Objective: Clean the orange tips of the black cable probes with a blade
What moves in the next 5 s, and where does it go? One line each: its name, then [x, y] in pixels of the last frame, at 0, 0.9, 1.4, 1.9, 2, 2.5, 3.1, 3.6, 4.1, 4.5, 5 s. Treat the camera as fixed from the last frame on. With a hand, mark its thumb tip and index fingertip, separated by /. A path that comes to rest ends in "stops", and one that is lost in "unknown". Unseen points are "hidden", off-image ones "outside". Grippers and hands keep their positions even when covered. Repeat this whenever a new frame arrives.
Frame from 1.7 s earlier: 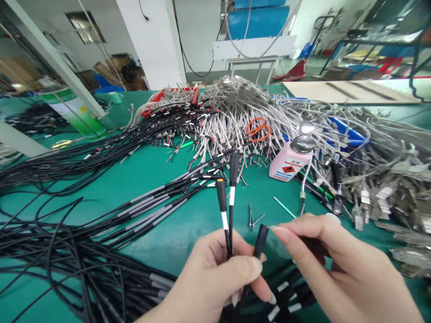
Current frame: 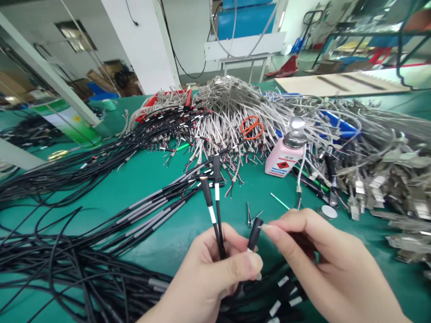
small metal blade: [303, 242] [296, 249] [295, 248] [300, 247] [300, 248] [304, 247] [304, 254] [304, 251] [303, 226] [292, 231] [294, 237]
black cable with orange-tipped probes: [221, 240] [221, 239] [220, 240] [220, 239] [220, 240] [220, 239] [220, 239] [220, 240] [253, 237] [259, 245] [262, 249]
left hand: [267, 256]/[242, 252] [266, 253]/[244, 245] [265, 251]/[244, 244] [262, 247]/[242, 243] [262, 249]/[240, 247] [265, 250]/[242, 248] [264, 251]/[244, 246] [266, 253]/[243, 250] [263, 254]/[279, 252] [271, 262]/[301, 285] [271, 258]/outside
right hand: [269, 231]/[269, 242] [269, 238]/[270, 247] [263, 238]/[264, 252] [268, 233]/[270, 243] [270, 234]/[271, 244] [271, 230]/[276, 243] [267, 233]/[271, 251] [268, 233]/[272, 244] [278, 225]/[268, 223] [268, 231]/[254, 224] [264, 242]/[254, 241]

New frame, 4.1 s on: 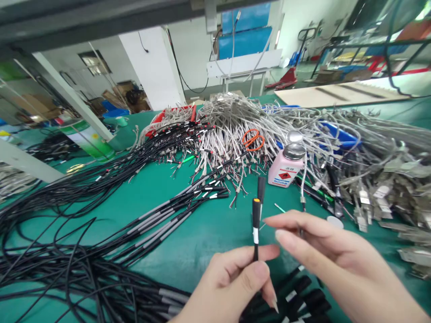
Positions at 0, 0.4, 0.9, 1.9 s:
small metal blade: [300, 235] [290, 239] [292, 245] [319, 216]
black cable with orange-tipped probes: [257, 247] [261, 254] [264, 257] [243, 249]
left hand: [265, 262]/[282, 262] [272, 268]/[303, 293] [271, 264]/outside [244, 242]/[254, 248]
right hand: [277, 234]/[269, 233] [268, 239]/[256, 233] [265, 250]/[257, 250] [284, 213]/[289, 199]

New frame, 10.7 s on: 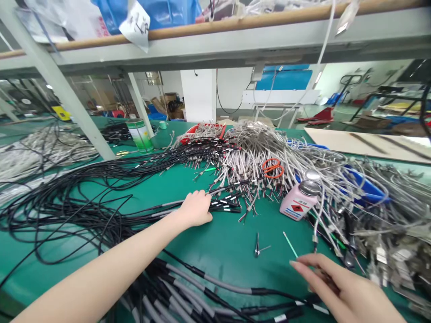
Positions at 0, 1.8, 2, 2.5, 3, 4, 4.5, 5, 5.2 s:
small metal blade: [327, 280] [323, 268] [293, 259] hidden hidden [247, 240] [267, 240] [289, 239] [271, 238]
bunch of black probe cables: [205, 205] [227, 217] [214, 215] [179, 197] [153, 190] [196, 203] [198, 213] [202, 232] [207, 238]
black cable with orange-tipped probes: hidden [195, 197] [195, 197] [215, 207] [214, 194] [221, 206] [207, 222] [209, 229] [217, 237]
left hand: [213, 211]/[211, 203] [235, 230]/[230, 236] [223, 218]/[221, 231] [180, 193]/[182, 203] [149, 177]/[150, 183] [200, 193]/[201, 204] [216, 210]/[225, 218] [221, 236]/[231, 258] [225, 246]/[233, 268]
right hand: [300, 267]/[297, 269] [291, 255]/[287, 272] [260, 254]/[260, 277] [217, 202]/[221, 198] [225, 192]/[227, 186] [227, 235]/[212, 227] unknown

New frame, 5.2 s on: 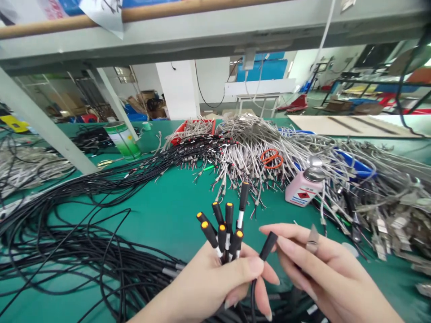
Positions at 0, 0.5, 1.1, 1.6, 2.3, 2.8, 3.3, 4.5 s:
small metal blade: [312, 240] [311, 245] [312, 250] [333, 224] [326, 243] [324, 240] [360, 225] [295, 265]
bunch of black probe cables: [228, 247] [236, 252] [244, 261] [244, 252] [246, 257] [244, 255] [246, 258] [215, 242]
black cable with orange-tipped probes: [263, 256] [264, 265] [264, 266] [258, 255] [271, 262] [266, 261] [268, 264] [261, 258]
left hand: [261, 258]/[276, 282] [273, 277]/[264, 290] [285, 298]/[261, 296] [271, 266]/[270, 271] [279, 277]/[273, 276] [275, 273]/[273, 276] [275, 276]/[276, 284] [249, 238]/[251, 244]
right hand: [279, 238]/[262, 231] [278, 237]/[257, 236] [278, 250]/[261, 242] [296, 223]/[297, 204] [285, 238]/[277, 237] [286, 236]/[279, 236] [315, 226]/[301, 221] [259, 271]/[258, 281]

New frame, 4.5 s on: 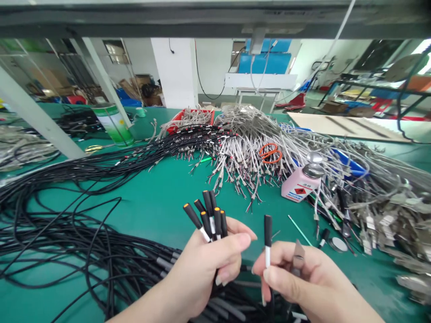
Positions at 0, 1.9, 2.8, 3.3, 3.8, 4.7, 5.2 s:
small metal blade: [298, 260] [354, 238] [321, 245] [326, 237] [325, 240] [332, 241] [320, 249]
bunch of black probe cables: [213, 235] [253, 255] [256, 259] [232, 224] [243, 247] [243, 246] [238, 243]
left hand: [250, 232]/[250, 237] [281, 278]/[289, 309] [287, 294]/[293, 302] [253, 227]/[251, 247] [276, 271]/[262, 271] [268, 286]/[259, 266] [265, 273]/[268, 281]
right hand: [260, 267]/[256, 275] [293, 238]/[284, 228] [279, 242]/[271, 246] [284, 232]/[270, 229] [279, 230]/[273, 230] [283, 237]/[280, 230] [277, 246]/[265, 225]

